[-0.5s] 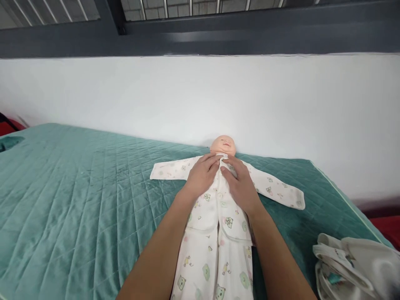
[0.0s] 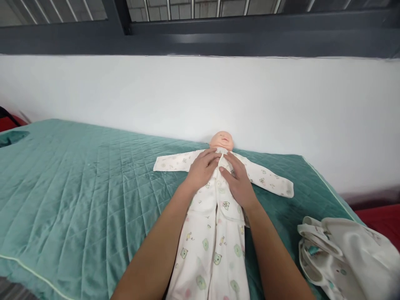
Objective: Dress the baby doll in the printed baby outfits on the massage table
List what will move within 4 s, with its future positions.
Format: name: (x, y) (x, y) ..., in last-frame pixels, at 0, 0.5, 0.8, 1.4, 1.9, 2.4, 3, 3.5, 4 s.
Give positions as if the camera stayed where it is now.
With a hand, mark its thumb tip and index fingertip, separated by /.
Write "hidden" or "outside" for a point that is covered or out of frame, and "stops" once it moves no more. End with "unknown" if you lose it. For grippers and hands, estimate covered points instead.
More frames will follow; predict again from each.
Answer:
left hand: (217, 159)/(223, 157) (219, 165)/(222, 162) (218, 166)/(221, 163) (217, 167)/(222, 165) (212, 166)/(221, 167) (216, 180)/(221, 183) (217, 182)/(221, 182) (218, 184)/(220, 182) (220, 185)/(219, 183)
right hand: (221, 167)/(223, 155) (222, 176)/(221, 165) (221, 177)/(219, 165) (222, 178)/(223, 167) (222, 177)/(223, 168) (227, 177)/(225, 180) (221, 183)/(223, 181) stops

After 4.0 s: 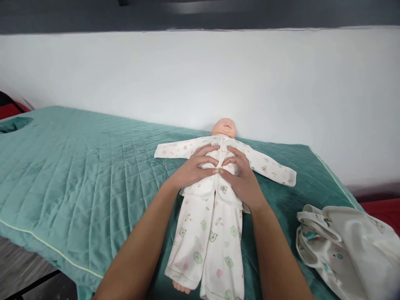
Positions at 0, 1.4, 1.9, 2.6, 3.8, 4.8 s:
printed button-up baby shirt: (218, 167) (219, 166) (220, 165) (220, 166) (223, 166) (237, 156)
left hand: (220, 170)/(219, 169) (216, 164)/(222, 166) (217, 169)/(229, 155) (218, 168)/(227, 149) (222, 167)/(222, 153) (197, 149)/(193, 150)
right hand: (220, 169)/(224, 167) (222, 167)/(225, 167) (221, 165)/(225, 167) (219, 164)/(222, 169) (228, 163)/(230, 166) (247, 159)/(251, 165)

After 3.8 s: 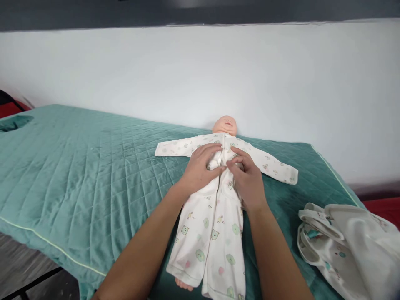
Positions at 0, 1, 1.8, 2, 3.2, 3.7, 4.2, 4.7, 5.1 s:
printed button-up baby shirt: (224, 163) (238, 153) (250, 168) (252, 168) (250, 171) (254, 174) (254, 179) (190, 166) (192, 166)
left hand: (223, 165)/(223, 150) (197, 147)/(194, 148) (169, 140)/(168, 144) (161, 142)/(160, 144) (193, 148)/(193, 138) (188, 150)/(189, 139) (188, 150)/(188, 138) (188, 148)/(186, 141) (185, 149)/(184, 142)
right hand: (229, 161)/(231, 164) (248, 157)/(252, 163) unknown

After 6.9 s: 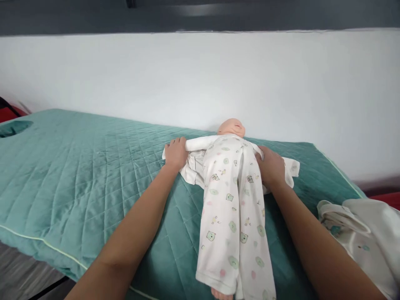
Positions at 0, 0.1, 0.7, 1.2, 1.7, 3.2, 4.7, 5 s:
printed button-up baby shirt: (198, 167) (197, 168) (271, 173) (273, 177) (275, 172) (267, 175) stops
printed baby pants: (236, 217) (236, 217) (236, 217) (236, 217) (236, 217) (236, 217) (226, 222) (227, 229)
left hand: (185, 147)/(185, 144) (186, 148)/(185, 143) (257, 154)/(256, 153) (258, 160)/(257, 155) (249, 154)/(250, 152) (247, 146)/(241, 142) (219, 156)/(221, 159) (218, 159)/(215, 164)
right hand: (259, 155)/(257, 149) (265, 155)/(261, 150) (269, 155)/(266, 152) (267, 154)/(265, 153) (275, 154)/(271, 154) (291, 155)/(297, 151) (222, 172)/(232, 156) (224, 172)/(236, 170)

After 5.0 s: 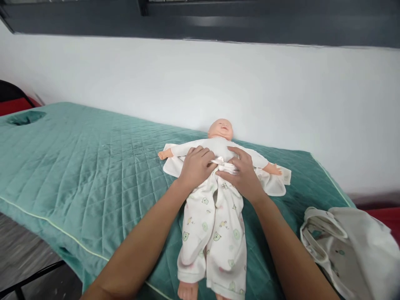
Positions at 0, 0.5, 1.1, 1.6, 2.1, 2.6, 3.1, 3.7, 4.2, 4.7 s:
printed baby pants: (214, 223) (213, 227) (213, 224) (213, 209) (214, 214) (214, 218) (212, 220) (209, 217) (212, 278) hidden
left hand: (213, 160)/(210, 164) (191, 177)/(190, 178) (189, 175)/(197, 167) (192, 167)/(201, 161) (190, 192)/(199, 187) (191, 198)/(196, 202) (187, 204)/(194, 208) (203, 262)/(193, 237) outside unknown
right hand: (218, 172)/(229, 170) (231, 185)/(236, 188) (232, 192)/(237, 194) (228, 187)/(235, 184) (237, 190)/(241, 196) (230, 195)/(236, 198) (223, 242)/(226, 233) (218, 256)/(227, 241) outside unknown

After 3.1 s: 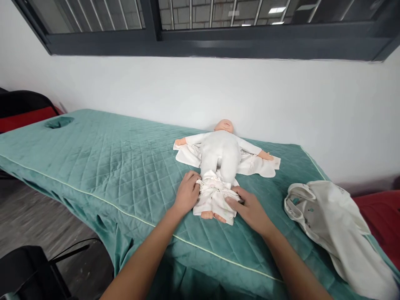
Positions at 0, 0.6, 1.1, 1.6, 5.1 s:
printed button-up baby shirt: (249, 164) (249, 164) (249, 164) (249, 164) (223, 157)
printed baby pants: (216, 197) (215, 196) (221, 241) (225, 254) (190, 194)
left hand: (196, 182)/(201, 185) (210, 218)/(202, 202) (202, 242)/(196, 233) (162, 163)/(158, 155) (179, 170)/(175, 166)
right hand: (224, 202)/(226, 199) (221, 213)/(227, 203) (236, 243)/(240, 235) (248, 221)/(266, 198) (214, 146)/(218, 146)

